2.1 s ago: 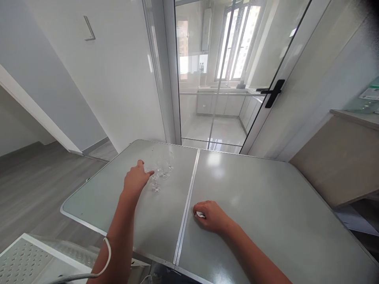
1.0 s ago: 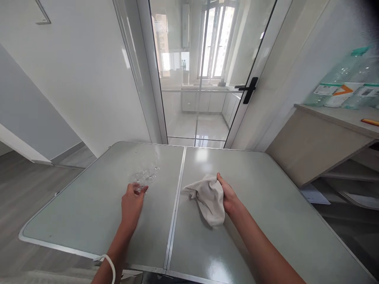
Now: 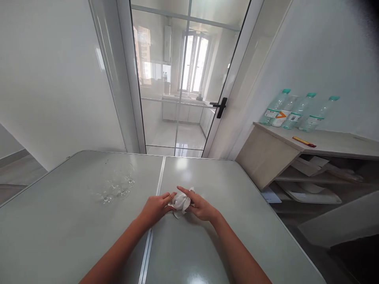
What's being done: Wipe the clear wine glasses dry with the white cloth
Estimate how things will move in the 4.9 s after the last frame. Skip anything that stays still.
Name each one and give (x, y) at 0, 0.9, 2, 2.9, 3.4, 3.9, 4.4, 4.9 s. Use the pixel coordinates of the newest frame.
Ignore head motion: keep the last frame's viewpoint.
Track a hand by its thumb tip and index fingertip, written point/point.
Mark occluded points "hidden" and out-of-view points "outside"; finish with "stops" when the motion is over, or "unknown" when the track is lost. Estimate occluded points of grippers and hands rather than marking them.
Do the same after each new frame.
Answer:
white cloth: (182, 202) (186, 194) (186, 202) (193, 194) (188, 204) (192, 213) (188, 203) (189, 200)
clear wine glass: (179, 203) (182, 197) (183, 202) (187, 200) (184, 207) (186, 201) stops
left hand: (174, 208)/(178, 195) (176, 203)/(177, 200) (178, 205)/(175, 214) (177, 206)/(180, 202) (177, 212)/(179, 211) (175, 205)/(179, 199) (176, 205)/(178, 200) (180, 205)/(180, 206)
right hand: (184, 208)/(180, 187) (185, 195)/(186, 184) (188, 198)/(185, 191) (200, 186)/(193, 180) (183, 209)/(181, 201) (185, 198)/(188, 203) (186, 193)/(183, 185) (185, 199)/(186, 188)

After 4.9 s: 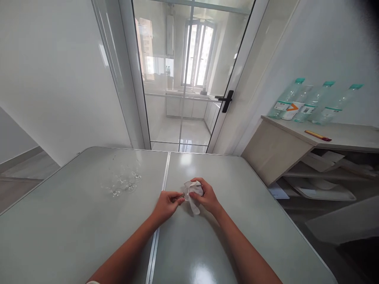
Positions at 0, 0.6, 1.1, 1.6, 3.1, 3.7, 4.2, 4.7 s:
white cloth: (194, 195) (206, 181) (191, 194) (193, 186) (183, 203) (188, 193) (198, 188) (179, 205)
clear wine glass: (189, 193) (192, 191) (190, 195) (189, 191) (178, 190) (182, 196) (170, 189) (170, 190)
left hand: (185, 199)/(185, 200) (182, 192)/(182, 199) (185, 200)/(183, 207) (183, 197)/(186, 194) (179, 191)/(175, 181) (185, 202)/(180, 186) (176, 190)/(167, 178) (177, 189)/(168, 178)
right hand: (190, 193)/(191, 183) (211, 177)/(211, 172) (189, 200)/(187, 192) (200, 179)/(192, 181) (182, 196)/(183, 201) (185, 191)/(187, 188) (197, 195)/(193, 190) (190, 211)/(176, 194)

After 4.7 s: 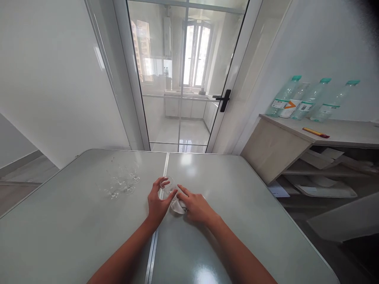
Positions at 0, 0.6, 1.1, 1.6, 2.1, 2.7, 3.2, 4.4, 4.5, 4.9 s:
white cloth: (177, 206) (178, 212) (193, 196) (197, 192) (200, 190) (182, 194) hidden (199, 194) (198, 195) (196, 186)
clear wine glass: (167, 191) (173, 192) (201, 177) (205, 175) (210, 173) stops
clear wine glass: (127, 179) (127, 179) (127, 179) (127, 179) (131, 180) (151, 181) (170, 186) (187, 194) stops
left hand: (175, 190)/(165, 179) (181, 192)/(174, 178) (159, 181)/(154, 173) (134, 176)/(125, 172) (139, 177)/(134, 180) (158, 183)/(157, 181) (173, 188)/(168, 175) (181, 197)/(181, 196) (180, 196)/(181, 197) (180, 199)/(182, 192)
right hand: (189, 211)/(174, 195) (187, 212)/(177, 201) (201, 203)/(195, 185) (202, 198)/(200, 184) (206, 196)/(204, 183) (185, 191)/(182, 185) unknown

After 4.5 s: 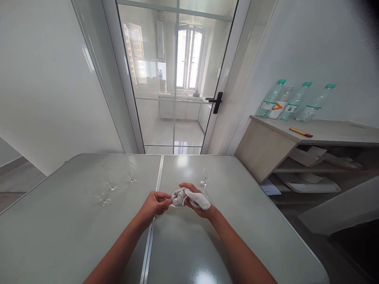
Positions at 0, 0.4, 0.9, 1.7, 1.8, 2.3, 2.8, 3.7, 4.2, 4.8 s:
white cloth: (192, 197) (191, 188) (194, 194) (190, 193) (190, 191) (192, 190) (198, 187) (183, 197) (186, 209) (187, 193)
left hand: (175, 199)/(176, 200) (175, 202)/(177, 195) (177, 203)/(180, 202) (174, 204)/(178, 197) (174, 205)/(178, 196) (173, 203)/(178, 194) (172, 197)/(175, 195) (175, 208)/(178, 200) (174, 207)/(179, 199) (174, 201)/(174, 192)
right hand: (185, 198)/(181, 186) (186, 186)/(183, 181) (185, 190)/(183, 189) (187, 189)/(183, 187) (186, 189)/(184, 189) (190, 190)/(184, 184) (192, 184)/(197, 177) (183, 202)/(180, 191) (178, 205)/(183, 207) (181, 194)/(183, 185)

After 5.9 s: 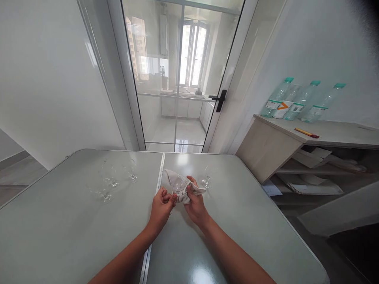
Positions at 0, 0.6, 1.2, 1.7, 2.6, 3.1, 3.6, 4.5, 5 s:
white cloth: (184, 186) (189, 190) (189, 190) (187, 196) (184, 197) (175, 201) (191, 208) (181, 194) (182, 182)
clear wine glass: (179, 189) (184, 187) (184, 188) (185, 194) (182, 189) (176, 202) (188, 207) (177, 194) (177, 192)
left hand: (177, 193)/(168, 200) (180, 195)/(168, 197) (180, 193)/(170, 195) (179, 196)/(175, 201) (179, 196)/(168, 201) (178, 206)/(176, 198) (180, 214)/(177, 218) (170, 188)/(170, 182) (176, 194)/(175, 193)
right hand: (188, 186)/(184, 180) (182, 193)/(192, 173) (181, 197)/(191, 174) (199, 179)/(183, 181) (189, 184)/(187, 176) (176, 203)/(169, 196) (183, 196)/(184, 203) (191, 182)/(187, 187) (188, 182)/(181, 184)

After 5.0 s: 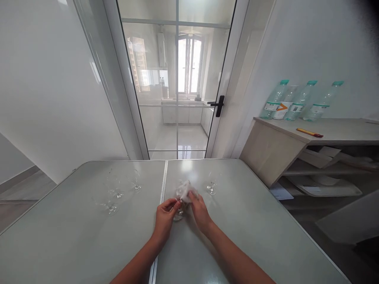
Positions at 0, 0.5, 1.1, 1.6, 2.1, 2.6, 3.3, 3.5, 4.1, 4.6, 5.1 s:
white cloth: (185, 191) (179, 209) (178, 230) (174, 241) (187, 195) (179, 203) (189, 210) (193, 214) (205, 226) (206, 226) (208, 226)
clear wine glass: (181, 201) (179, 199) (177, 203) (172, 203) (166, 199) (181, 215) (167, 205) (167, 202) (173, 202) (196, 184) (201, 183)
left hand: (180, 203)/(179, 202) (181, 212)/(186, 210) (180, 204)/(179, 193) (171, 206)/(175, 192) (166, 200)/(159, 188) (185, 223)/(180, 202) (174, 202)/(165, 190) (173, 199)/(164, 187) (179, 202)/(172, 188) (166, 194)/(165, 190) (164, 193)/(164, 191)
right hand: (191, 191)/(185, 192) (179, 206)/(179, 202) (179, 215)/(181, 220) (178, 221)/(181, 225) (196, 194)/(193, 199) (180, 208)/(181, 203) (189, 204)/(189, 206) (186, 229)/(171, 207) (183, 232)/(173, 213) (198, 214)/(193, 193) (203, 207)/(199, 190)

